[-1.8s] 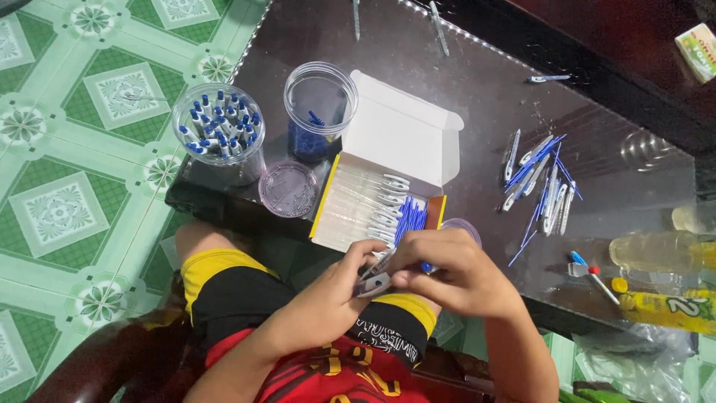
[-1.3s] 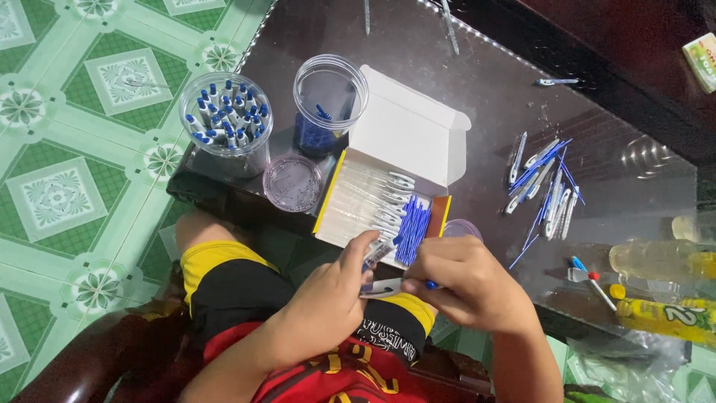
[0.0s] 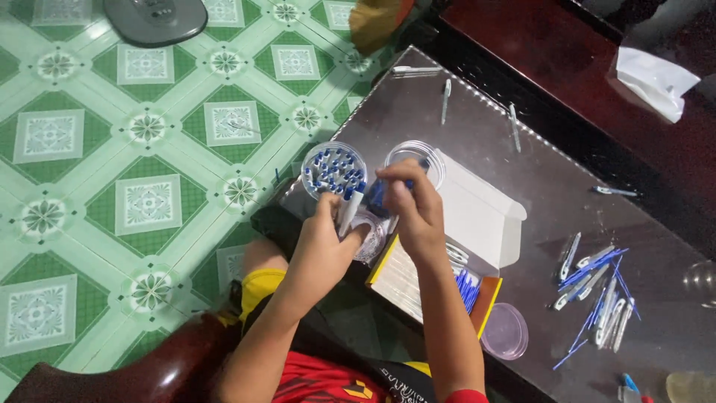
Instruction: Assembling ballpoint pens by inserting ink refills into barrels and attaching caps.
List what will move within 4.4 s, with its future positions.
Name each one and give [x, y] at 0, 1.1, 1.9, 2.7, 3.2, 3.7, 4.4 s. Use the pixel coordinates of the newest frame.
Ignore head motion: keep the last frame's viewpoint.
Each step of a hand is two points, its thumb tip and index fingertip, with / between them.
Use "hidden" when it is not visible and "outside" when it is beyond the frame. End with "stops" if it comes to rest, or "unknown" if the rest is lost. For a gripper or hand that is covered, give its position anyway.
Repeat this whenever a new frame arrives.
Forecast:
bunch of white pens with blue tops: [349, 213] [348, 245] [388, 276] [384, 302] [332, 176] [353, 128] hidden
left hand: [368, 226]/[348, 208] [372, 274]/[379, 234] [408, 323]/[412, 272] [403, 353]/[374, 341] [375, 186]/[356, 158] [387, 151]/[372, 110] [353, 173]/[332, 119]
right hand: [395, 182]/[378, 172] [358, 208]/[365, 206] [419, 246]/[411, 236] [417, 270]/[414, 264] [357, 143]/[320, 142] [354, 81]/[339, 116] [443, 167]/[438, 155]

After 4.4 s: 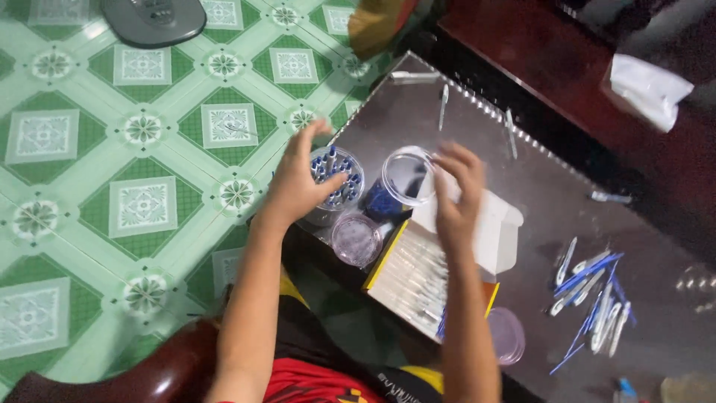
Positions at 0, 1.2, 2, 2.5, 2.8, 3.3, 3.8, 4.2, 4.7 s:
bunch of clear and white pen barrels: hidden hidden [423, 305] [415, 314] [412, 326] [482, 355] [474, 353] [448, 338] [390, 304]
left hand: [347, 178]/[325, 124] [408, 286]/[430, 259] [419, 333]/[411, 325] [391, 339]/[390, 342] [376, 310]/[382, 316] [334, 248]/[339, 235] [338, 243]/[343, 235] [338, 244]/[346, 227] [363, 250]/[360, 242]
right hand: [436, 173]/[431, 160] [412, 279]/[415, 274] [410, 315]/[420, 275] [418, 310]/[412, 284] [405, 316]/[405, 310] [476, 345]/[481, 340] [462, 342]/[466, 339] [431, 328]/[437, 325] [376, 303]/[370, 295]

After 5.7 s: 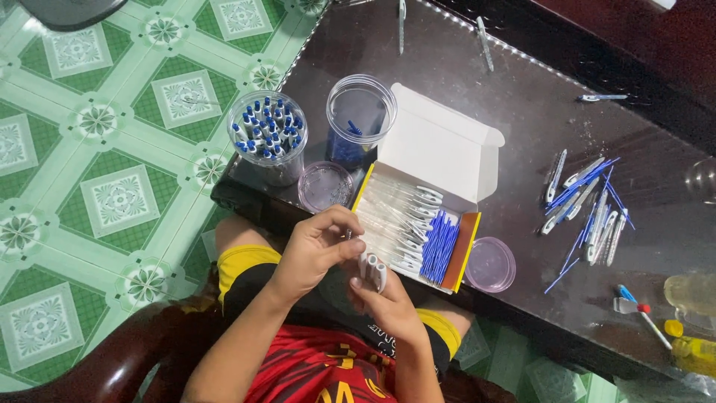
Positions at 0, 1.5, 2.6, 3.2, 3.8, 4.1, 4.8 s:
bunch of clear and white pen barrels: [371, 270] [375, 267] [411, 257] [409, 250] [405, 254] [393, 260] [389, 260]
left hand: [363, 245]/[360, 235] [368, 248]/[370, 246] [386, 241]/[388, 235] [382, 230]/[399, 216] [391, 230]/[399, 248] [387, 242]/[403, 239] [392, 250]/[418, 234]
right hand: [352, 281]/[360, 283] [368, 276]/[361, 273] [402, 262]/[400, 255] [406, 256]/[411, 242] [402, 256]/[405, 243] [393, 263]/[396, 246] [390, 267]/[391, 248]

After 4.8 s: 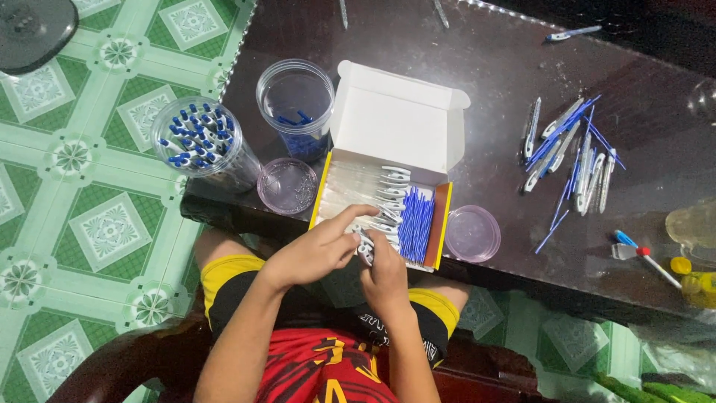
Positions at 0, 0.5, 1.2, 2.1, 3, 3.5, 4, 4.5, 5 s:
bunch of clear and white pen barrels: [365, 247] [404, 238] [418, 244] [413, 240] [388, 249] [397, 259] [504, 292] [497, 289] [446, 268]
left hand: [355, 239]/[383, 217] [355, 210]/[361, 199] [339, 218]/[339, 219] [345, 217]/[345, 222] [371, 245]/[372, 245] [397, 263]/[406, 259] [428, 215]/[426, 216] [434, 207]/[429, 202] [419, 188]/[416, 185]
right hand: [367, 254]/[365, 234] [397, 249]/[391, 232] [408, 243]/[402, 233] [404, 242]/[400, 230] [387, 254]/[387, 235] [393, 262]/[402, 240] [495, 285]/[502, 274] [486, 279]/[492, 269] [440, 283]/[440, 266]

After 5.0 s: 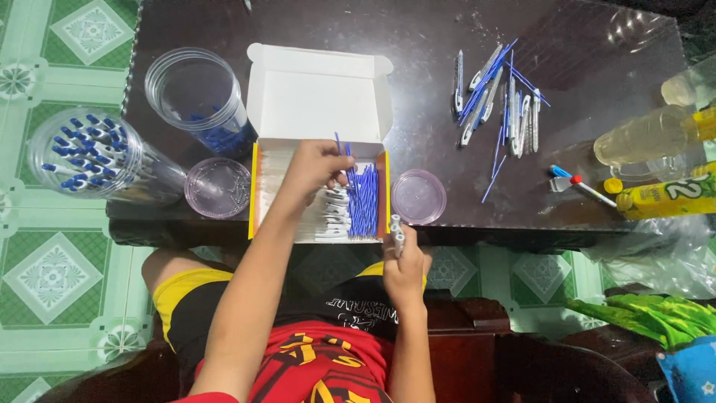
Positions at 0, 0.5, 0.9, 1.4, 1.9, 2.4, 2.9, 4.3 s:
bunch of clear and white pen barrels: [397, 234] [368, 240] [367, 239] [365, 239] [368, 240] [361, 240] [354, 240] [352, 219]
bunch of blue ink refills: [347, 166] [330, 175] [323, 175] [327, 180] [330, 181] [324, 179] [330, 196] [303, 233]
left hand: [353, 160]/[351, 158] [330, 155]/[328, 153] [326, 156]/[322, 154] [329, 163]/[329, 158] [334, 170]/[336, 161] [326, 168]/[329, 157] [329, 199]/[332, 196] [314, 209]/[330, 191]
right hand: [395, 249]/[392, 233] [364, 243]/[360, 237] [363, 245]/[358, 236] [364, 245]/[355, 234] [367, 248]/[355, 233] [362, 248]/[348, 234] [355, 246]/[339, 230] [341, 215]/[335, 208]

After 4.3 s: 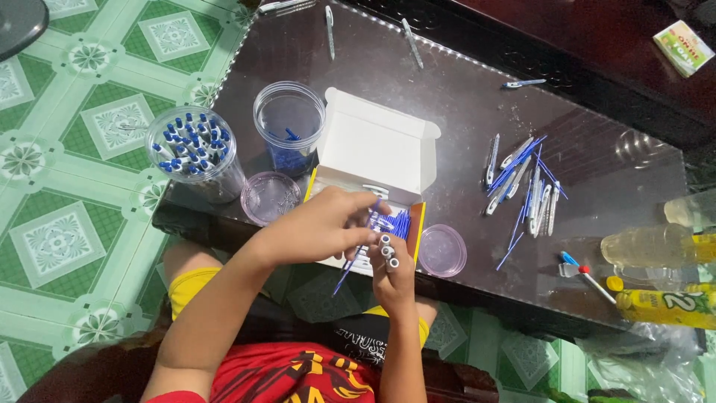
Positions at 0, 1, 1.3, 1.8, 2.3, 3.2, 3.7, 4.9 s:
bunch of clear and white pen barrels: [388, 253] [384, 253] [385, 252] [381, 250] [367, 258] [352, 271] [352, 264] [414, 264]
bunch of blue ink refills: [356, 253] [348, 218] [357, 224] [378, 227] [335, 246] hidden hidden hidden
left hand: [372, 235]/[387, 223] [357, 219]/[350, 207] [362, 223]/[361, 212] [366, 237]/[382, 213] [337, 243]/[339, 238] [358, 280]/[360, 264] [310, 136]/[319, 127] [297, 149]/[298, 150]
right hand: [379, 247]/[375, 240] [381, 250]/[370, 243] [381, 252]/[369, 245] [379, 250]/[365, 245] [362, 255]/[362, 244] [347, 275]/[347, 255] [344, 267]/[340, 255] [399, 261]/[395, 253]

